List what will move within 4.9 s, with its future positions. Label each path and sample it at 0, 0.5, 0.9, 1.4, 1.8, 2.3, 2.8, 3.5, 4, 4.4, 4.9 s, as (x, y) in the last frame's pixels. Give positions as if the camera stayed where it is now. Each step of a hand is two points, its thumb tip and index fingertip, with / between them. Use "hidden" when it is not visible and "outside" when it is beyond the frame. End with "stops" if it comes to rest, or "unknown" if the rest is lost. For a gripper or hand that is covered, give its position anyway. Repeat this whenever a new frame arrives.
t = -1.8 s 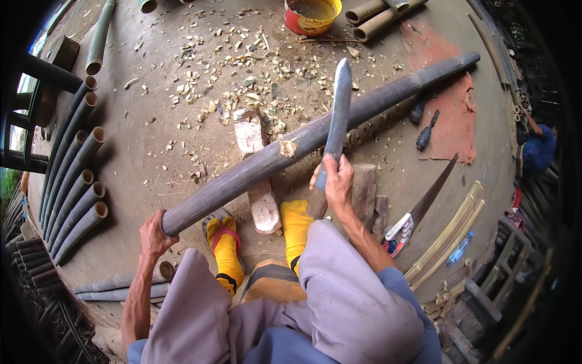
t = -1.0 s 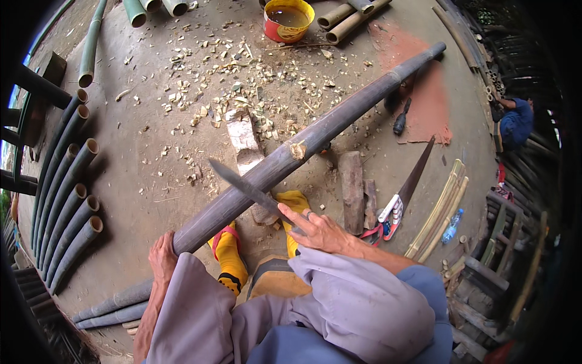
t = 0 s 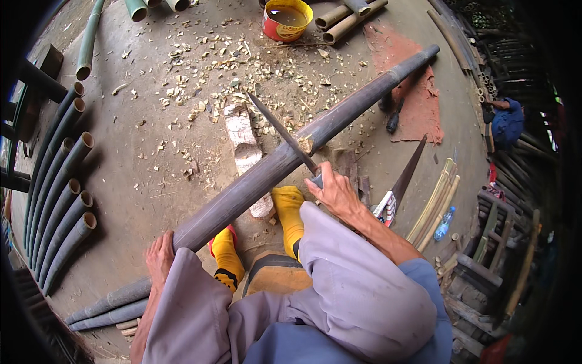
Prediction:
long dark bamboo pole: (300, 147) (299, 149) (305, 148) (301, 149) (305, 150) (285, 152) (288, 158) (292, 154) (284, 152) (281, 156) (278, 157)
machete: (289, 140) (266, 154) (296, 141) (270, 154) (288, 148) (279, 157) (282, 156) (258, 179) (295, 154) (276, 160) (254, 170)
left hand: (177, 248)/(169, 232) (180, 253)/(173, 237) (184, 254)/(175, 235) (185, 254)/(177, 235) (190, 256)/(178, 233) (176, 253)/(165, 235) (179, 256)/(173, 240) (180, 253)/(176, 238) (183, 252)/(176, 240) (181, 257)/(175, 242) (178, 260)/(180, 244)
right hand: (305, 189)/(319, 170) (299, 201)/(314, 180) (309, 187)/(324, 174) (297, 204)/(313, 186) (307, 187)/(323, 180) (296, 202)/(308, 187) (297, 186)/(308, 179) (292, 196)/(304, 189) (294, 188)/(305, 184) (293, 183)/(305, 179) (287, 191)/(300, 181)

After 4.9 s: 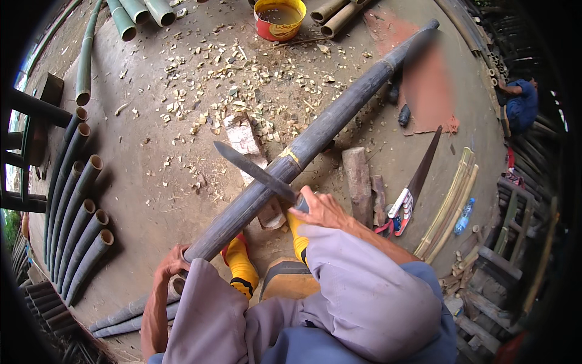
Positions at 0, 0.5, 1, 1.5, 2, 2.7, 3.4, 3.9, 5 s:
long dark bamboo pole: (290, 160) (292, 155) (291, 157) (291, 159) (292, 156) (286, 154) (276, 146) (276, 141) (275, 141)
machete: (264, 177) (260, 177) (315, 116) (306, 127) (280, 154) (317, 112) (259, 158) (252, 162) (255, 154)
left hand: (195, 269)/(197, 253) (191, 264)/(196, 252) (195, 266)/(193, 244) (208, 265)/(202, 238) (204, 266)/(205, 242) (194, 266)/(203, 250) (202, 249)/(192, 226) (202, 246)/(191, 227) (205, 251)/(194, 229)
right hand: (298, 197)/(312, 186) (293, 199)/(306, 190) (319, 155)/(332, 150) (309, 180)/(321, 171) (309, 189)/(316, 177) (311, 168)/(320, 160) (297, 186)/(305, 172) (290, 191)/(298, 178) (288, 185)/(295, 175)

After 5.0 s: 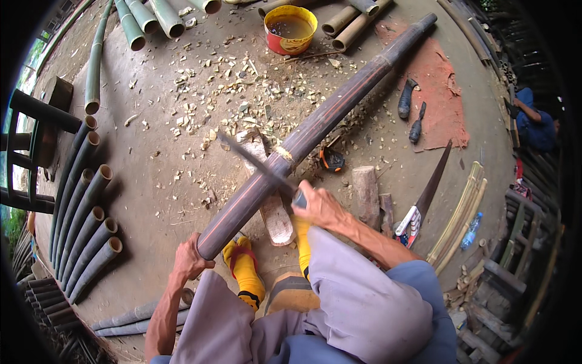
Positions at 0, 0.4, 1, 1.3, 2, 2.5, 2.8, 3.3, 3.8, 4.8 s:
long dark bamboo pole: (286, 157) (288, 155) (292, 153) (284, 155) (265, 180) (268, 182) (267, 183) (264, 185) stops
machete: (265, 170) (299, 129) (340, 111) (327, 115) (314, 139) (342, 127) (352, 129) (313, 138) (290, 157) (329, 137)
left hand: (213, 263)/(203, 241) (212, 262)/(204, 240) (218, 254)/(213, 230) (193, 272)/(179, 247) (199, 253)/(186, 232) (196, 247)/(185, 226) (196, 246)/(183, 225) (191, 248)/(180, 228) stops
right hand: (297, 203)/(304, 193) (308, 171)/(317, 164) (330, 152)/(341, 150) (323, 172)/(339, 162) (317, 184)/(325, 181) (327, 162)/(332, 163) (336, 157)/(341, 159) (320, 177)/(328, 172) (301, 203)/(308, 195) (307, 179)/(313, 177)

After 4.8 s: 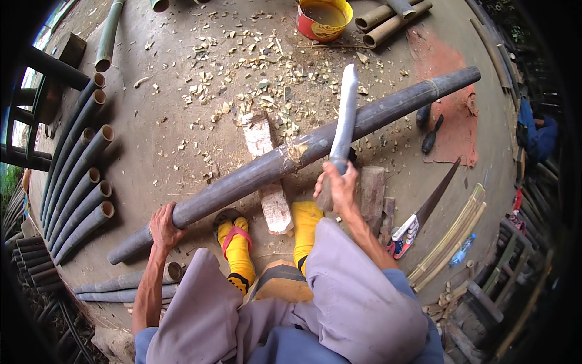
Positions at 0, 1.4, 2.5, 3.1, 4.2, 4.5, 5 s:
long dark bamboo pole: (266, 168) (265, 171) (248, 187) (249, 185) (280, 175) (285, 172) (283, 168)
machete: (344, 130) (319, 131) (272, 158) (310, 150) (279, 171) (311, 143) (307, 141)
left hand: (181, 227)/(175, 206) (181, 230)/(172, 210) (190, 239)/(180, 212) (234, 216)/(244, 187) (214, 238)/(205, 211) stops
right hand: (315, 170)/(321, 168) (306, 172)/(311, 171) (295, 216)/(302, 192) (319, 208)/(331, 183) (300, 208)/(316, 198) (313, 192)/(327, 190) (311, 186)/(324, 181)

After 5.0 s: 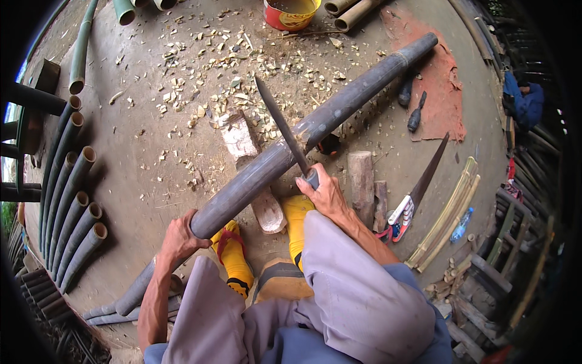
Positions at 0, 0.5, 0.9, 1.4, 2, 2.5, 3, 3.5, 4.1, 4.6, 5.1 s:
long dark bamboo pole: (267, 167) (260, 163) (263, 161) (263, 161) (261, 159) (259, 160) (262, 160) (258, 163) (247, 177) (244, 182) (264, 153)
machete: (288, 136) (256, 162) (316, 111) (284, 135) (312, 110) (275, 135) (261, 164) (288, 126) (271, 143) (313, 113) (309, 97)
left hand: (208, 245)/(199, 221) (203, 239)/(195, 215) (206, 227)/(194, 204) (207, 233)/(194, 206) (206, 233)/(191, 208) (207, 241)/(194, 213) (209, 235)/(197, 205) (206, 241)/(199, 208) (220, 234)/(210, 205) (228, 226)/(214, 194) (225, 232)/(212, 203)
right hand: (297, 181)/(310, 175) (287, 190)/(301, 181) (311, 153)/(321, 157) (297, 174)/(311, 170) (310, 148)/(321, 151) (298, 169)/(312, 164) (288, 195)/(303, 182) (298, 166)/(310, 164) (293, 178)/(307, 170) (310, 146)/(322, 151) (311, 135)/(320, 137)

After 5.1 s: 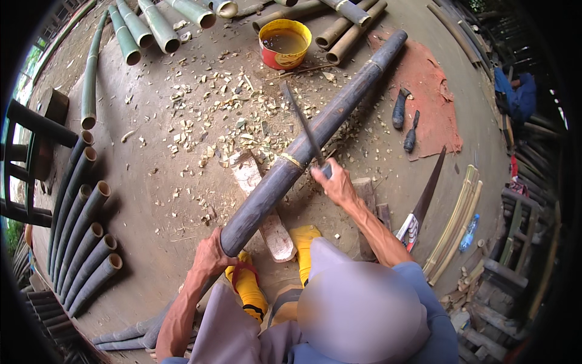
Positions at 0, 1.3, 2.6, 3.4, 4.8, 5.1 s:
long dark bamboo pole: (270, 187) (270, 188) (233, 208) (256, 196) (255, 199) (252, 200)
machete: (307, 132) (273, 164) (350, 146) (320, 154) (279, 175) (329, 147)
left hand: (238, 261)/(224, 235) (234, 264)/(226, 239) (184, 269)/(171, 246) (207, 249)/(196, 225) (201, 258)/(187, 237) (201, 258)/(188, 239)
right hand: (311, 168)/(320, 169) (295, 197)/(308, 191) (335, 204)/(343, 195) (321, 205)/(328, 196) (292, 202)/(299, 204) (313, 179)/(316, 181)

